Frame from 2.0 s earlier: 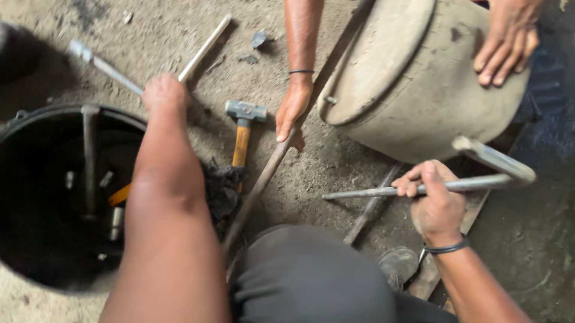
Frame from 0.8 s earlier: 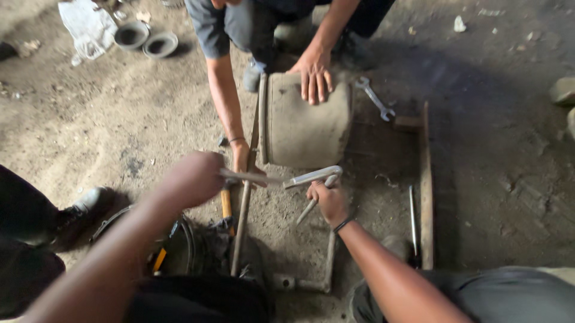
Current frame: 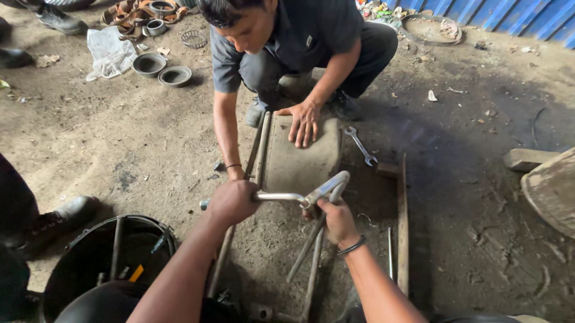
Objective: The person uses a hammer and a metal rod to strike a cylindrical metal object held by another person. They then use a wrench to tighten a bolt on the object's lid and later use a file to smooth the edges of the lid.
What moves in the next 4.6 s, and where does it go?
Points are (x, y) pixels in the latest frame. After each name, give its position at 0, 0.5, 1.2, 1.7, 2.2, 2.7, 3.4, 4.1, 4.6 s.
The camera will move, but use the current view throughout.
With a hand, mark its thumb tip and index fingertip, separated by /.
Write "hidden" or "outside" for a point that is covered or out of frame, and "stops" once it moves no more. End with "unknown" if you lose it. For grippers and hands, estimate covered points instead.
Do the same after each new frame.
long L-shaped steel wrench handle: (323, 215) (318, 207) (349, 193) (296, 205) (312, 225) (361, 180) (299, 215) (305, 219) (326, 212)
short L-shaped steel wrench handle: (274, 196) (265, 193) (314, 147) (260, 155) (268, 163) (172, 145) (188, 195) stops
straight steel extension bar: hidden hidden hidden hidden hidden hidden (295, 214) (284, 250) (272, 259)
chrome socket: (205, 205) (271, 188) (395, 157) (270, 180) (283, 211) (288, 207) (294, 203) (288, 229) (275, 221)
left hand: (256, 202)/(252, 205) (248, 177)/(239, 184) (245, 173)/(245, 182) (269, 153)/(282, 165) (286, 176)/(296, 196) (194, 173)/(197, 178) (263, 199)/(263, 203) (296, 236)/(294, 238) (287, 227)/(282, 227)
right hand: (320, 197)/(311, 196) (306, 208)/(299, 211) (355, 161)/(339, 170) (286, 208)/(286, 192) (303, 224)/(308, 213) (351, 183)/(358, 186) (281, 206)/(282, 205) (307, 199)/(301, 204) (332, 179)/(325, 194)

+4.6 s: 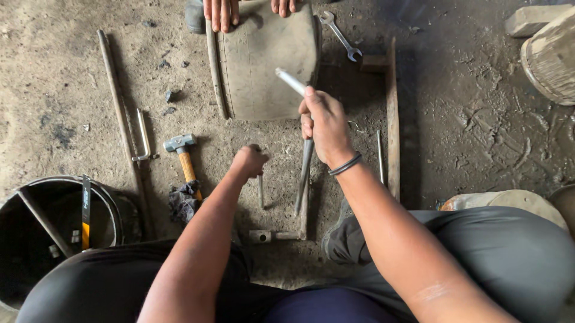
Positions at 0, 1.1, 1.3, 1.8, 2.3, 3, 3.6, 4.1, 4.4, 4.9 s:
long L-shaped steel wrench handle: (309, 135) (316, 138) (317, 141) (326, 129) (389, 112) (350, 131) (346, 123) (322, 109) (348, 95) (362, 94)
straight steel extension bar: (261, 187) (268, 163) stops
chrome socket: (254, 149) (234, 120) (237, 124) (257, 115) (308, 91) (351, 71) (328, 53) hidden hidden hidden
left hand: (268, 153)/(263, 154) (245, 97)/(253, 113) (251, 104)/(255, 122) (249, 77)/(265, 105) (345, 149)/(346, 175) (358, 139)/(354, 153) (339, 51)/(348, 46) (315, 77)/(317, 71) (312, 76)/(316, 74) (319, 75)/(317, 76)
right hand: (311, 90)/(305, 111) (296, 118)/(304, 142) (295, 129)/(311, 147) (305, 120)/(314, 133) (465, 22)/(445, 35) (353, 102)/(351, 109) (355, 84)/(352, 90) (361, 64)/(357, 67) (409, 55)/(390, 70) (408, 89)/(410, 96)

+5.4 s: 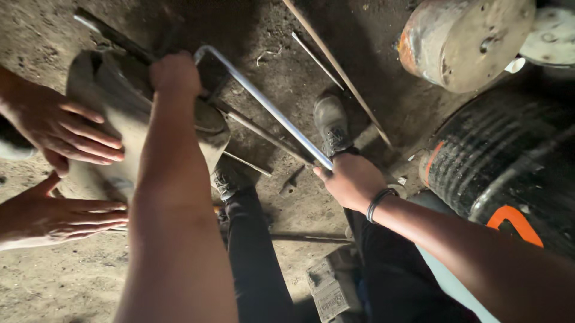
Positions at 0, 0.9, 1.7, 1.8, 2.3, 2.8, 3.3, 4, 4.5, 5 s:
long L-shaped steel wrench handle: (265, 103) (275, 109) (271, 110) (272, 109) (262, 102) (267, 110) (275, 114) (277, 113) (276, 112) (280, 129)
straight steel extension bar: (246, 163) (246, 163) (246, 163) (246, 163) (246, 159) (351, 241) (412, 278) (436, 267) (423, 259) (400, 246)
chrome socket: hidden (179, 92) (180, 89) (179, 89) (169, 86) (177, 93) (183, 96) (189, 93) (191, 97) (181, 118)
left hand: (194, 75)/(187, 66) (232, 58)/(208, 49) (246, 160)/(243, 166) (237, 157)/(239, 162) (247, 158)/(243, 165) (358, 224)/(358, 223) (393, 237)/(398, 236) (394, 211)/(396, 216) (379, 193)/(378, 198) (370, 189)/(373, 199)
right hand: (318, 168)/(338, 178) (318, 173)/(336, 177) (317, 174)/(332, 168) (316, 172)/(330, 167) (311, 169)/(334, 175) (302, 167)/(327, 174) (302, 165)/(325, 178) (302, 165)/(327, 178) (303, 167)/(328, 175) (413, 268)/(411, 267)

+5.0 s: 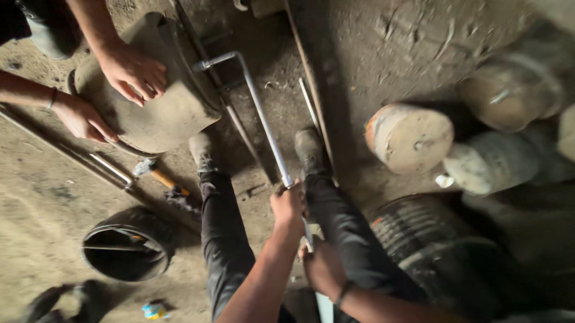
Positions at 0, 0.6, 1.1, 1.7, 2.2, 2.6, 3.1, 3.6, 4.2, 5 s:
long L-shaped steel wrench handle: (259, 108) (259, 112) (256, 113) (265, 124) (264, 121) (265, 117) (266, 113) (254, 105) (262, 107) (263, 105)
straight steel extension bar: (302, 220) (299, 226) (297, 226) (307, 227) (301, 225) (302, 218) (304, 215) (295, 197) stops
chrome socket: (202, 66) (199, 69) (196, 69) (209, 82) (206, 79) (211, 76) (211, 72) (196, 54) (201, 61) hidden
left hand: (301, 179)/(299, 187) (301, 179)/(298, 182) (302, 188)/(299, 189) (301, 187)/(297, 195) (299, 190)/(297, 198) (299, 189)/(298, 197) (299, 187)/(296, 194) (293, 170)/(294, 177) (295, 178)/(292, 184) (296, 183)/(296, 182)
right hand: (306, 250)/(305, 251) (298, 240)/(309, 249) (293, 242)/(306, 247) (294, 247)/(304, 251) (289, 250)/(302, 257) (294, 242)/(302, 242) (298, 241)/(303, 241) unknown

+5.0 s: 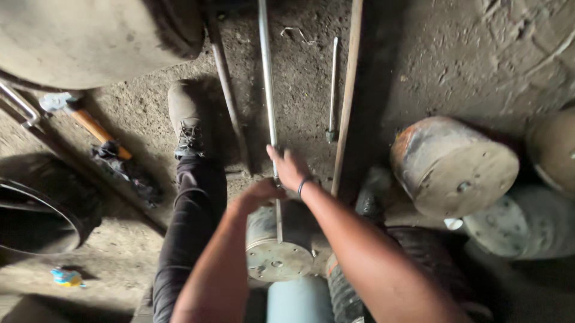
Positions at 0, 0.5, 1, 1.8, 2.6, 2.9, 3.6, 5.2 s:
long L-shaped steel wrench handle: (268, 67) (264, 60) (260, 74) (267, 53) (264, 42) (272, 45) (255, 55) (271, 39)
straight steel extension bar: (279, 211) (271, 187) (310, 172) (313, 165) stops
left hand: (283, 190)/(283, 186) (283, 132)/(281, 145) (277, 144)/(264, 149) unknown
right hand: (269, 149)/(278, 159) (267, 204)/(271, 203) (302, 160)/(307, 163) (270, 133)/(275, 133) (264, 129)/(272, 132) (267, 141)/(274, 149) (275, 128)/(255, 129) (274, 131)/(281, 137)

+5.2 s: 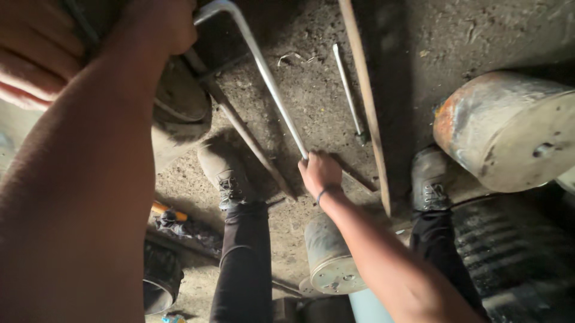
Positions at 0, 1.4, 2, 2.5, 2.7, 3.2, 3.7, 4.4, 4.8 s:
long L-shaped steel wrench handle: (268, 76) (267, 77) (273, 129) (265, 90) (266, 77) (256, 131) (265, 85) (258, 131) (265, 84)
left hand: (199, 31)/(184, 12) (190, 35)/(181, 16) (179, 35)/(177, 17) (186, 39)/(180, 22) unknown
right hand: (301, 159)/(309, 161) (294, 144)/(300, 146) (302, 207)/(293, 204) (283, 142)/(294, 147) (285, 126)/(291, 128) (267, 178)/(270, 184) (279, 126)/(289, 129) (262, 163)/(253, 152) (279, 123)/(289, 127)

